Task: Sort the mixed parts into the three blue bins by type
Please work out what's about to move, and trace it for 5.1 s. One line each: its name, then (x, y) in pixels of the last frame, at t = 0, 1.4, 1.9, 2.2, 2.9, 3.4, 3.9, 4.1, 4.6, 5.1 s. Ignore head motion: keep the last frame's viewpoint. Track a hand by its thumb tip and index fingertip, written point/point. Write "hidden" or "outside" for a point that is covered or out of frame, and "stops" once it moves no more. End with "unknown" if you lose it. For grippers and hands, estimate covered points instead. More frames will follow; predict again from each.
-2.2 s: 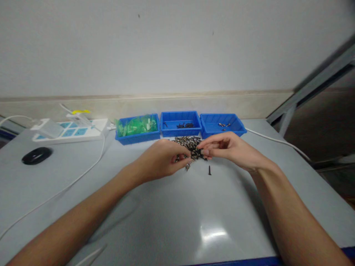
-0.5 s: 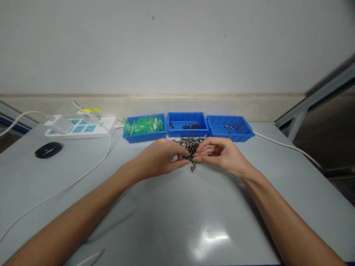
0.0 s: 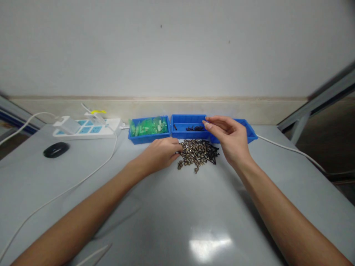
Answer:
left hand: (177, 154)/(180, 155) (180, 150)/(181, 151) (179, 148)/(179, 152) (180, 150)/(182, 152) (179, 149)/(180, 151) (177, 146)/(176, 149) (187, 147)/(186, 148) (183, 153)/(185, 152) (183, 157)/(182, 158) (180, 148)/(180, 152)
right hand: (204, 126)/(210, 120) (194, 147)/(192, 139) (197, 146)/(194, 139) (189, 157)/(187, 151) (200, 136)/(203, 120) (199, 141)/(197, 136) (193, 148)/(192, 146) (199, 140)/(200, 132) (201, 139)/(200, 130) (196, 145)/(194, 143)

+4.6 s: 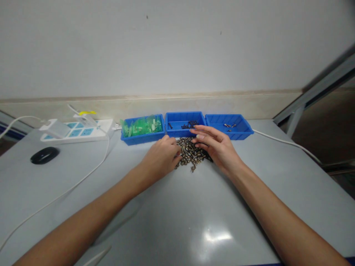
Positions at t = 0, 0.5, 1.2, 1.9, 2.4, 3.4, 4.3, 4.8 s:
left hand: (179, 156)/(178, 157) (176, 147)/(176, 151) (164, 151)/(168, 153) (176, 149)/(178, 151) (177, 149)/(182, 148) (185, 143)/(182, 142) (179, 143)/(180, 146) (171, 147)/(178, 139)
right hand: (196, 136)/(195, 128) (192, 143)/(190, 141) (197, 137)/(200, 119) (185, 155)/(182, 146) (197, 136)/(202, 134) (190, 144)/(190, 140) (187, 149)/(185, 143) (193, 136)/(194, 123)

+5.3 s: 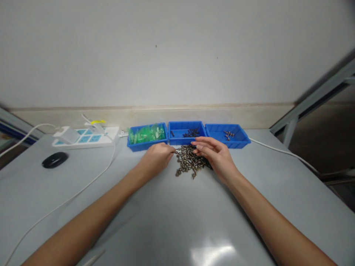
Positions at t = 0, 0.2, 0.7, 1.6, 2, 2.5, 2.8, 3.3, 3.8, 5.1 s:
small silver screw: hidden hidden (180, 151) (187, 153) (212, 135) hidden hidden hidden hidden hidden
small silver screw: hidden hidden hidden hidden hidden hidden (178, 153) (184, 158) (210, 139) hidden
left hand: (172, 153)/(175, 155) (170, 155)/(174, 155) (183, 153)/(181, 152) (188, 153)/(185, 152) (174, 152)/(181, 152) (175, 152)/(174, 154) (176, 154)/(178, 156) (182, 159)/(182, 160) (176, 158)/(181, 155) (182, 157)/(180, 154)
right hand: (197, 146)/(196, 139) (196, 147)/(195, 142) (193, 152)/(192, 146) (190, 155)/(188, 153) (212, 136)/(215, 133) (206, 140)/(206, 137) (195, 150)/(192, 146) (185, 161)/(185, 157) (208, 138)/(211, 138) (192, 151)/(192, 147)

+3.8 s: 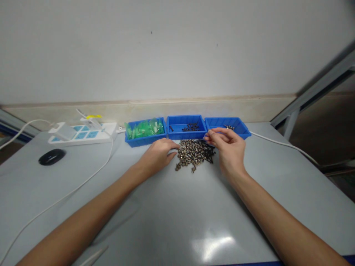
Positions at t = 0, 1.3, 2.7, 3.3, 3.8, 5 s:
small silver screw: hidden hidden (181, 147) (186, 148) (207, 129) hidden
left hand: (175, 152)/(180, 150) (181, 151)/(179, 148) (179, 148)/(184, 148) (187, 148)/(182, 140) (177, 148)/(186, 146) (184, 146)/(180, 143)
right hand: (208, 130)/(211, 131) (192, 144)/(191, 141) (194, 141)/(193, 138) (187, 152)/(186, 146) (207, 131)/(209, 127) (191, 146)/(190, 141)

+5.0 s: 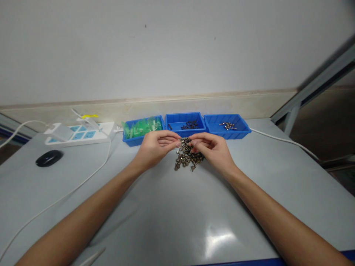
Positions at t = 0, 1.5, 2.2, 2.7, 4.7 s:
right hand: (190, 144)/(188, 139) (185, 146)/(184, 144) (194, 137)/(192, 138) (209, 128)/(207, 122) (211, 127)/(213, 121)

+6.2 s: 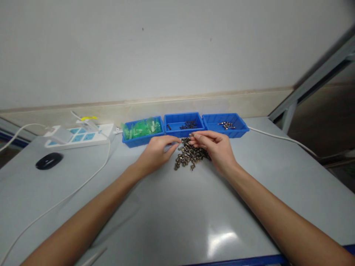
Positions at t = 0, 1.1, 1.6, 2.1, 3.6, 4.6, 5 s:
small silver screw: hidden (184, 146) (193, 133) hidden hidden hidden hidden
right hand: (194, 135)/(192, 134) (186, 147)/(183, 142) (196, 135)/(195, 131) (207, 131)/(207, 121) (185, 148)/(183, 143) (205, 131)/(206, 119) (202, 132)/(201, 123)

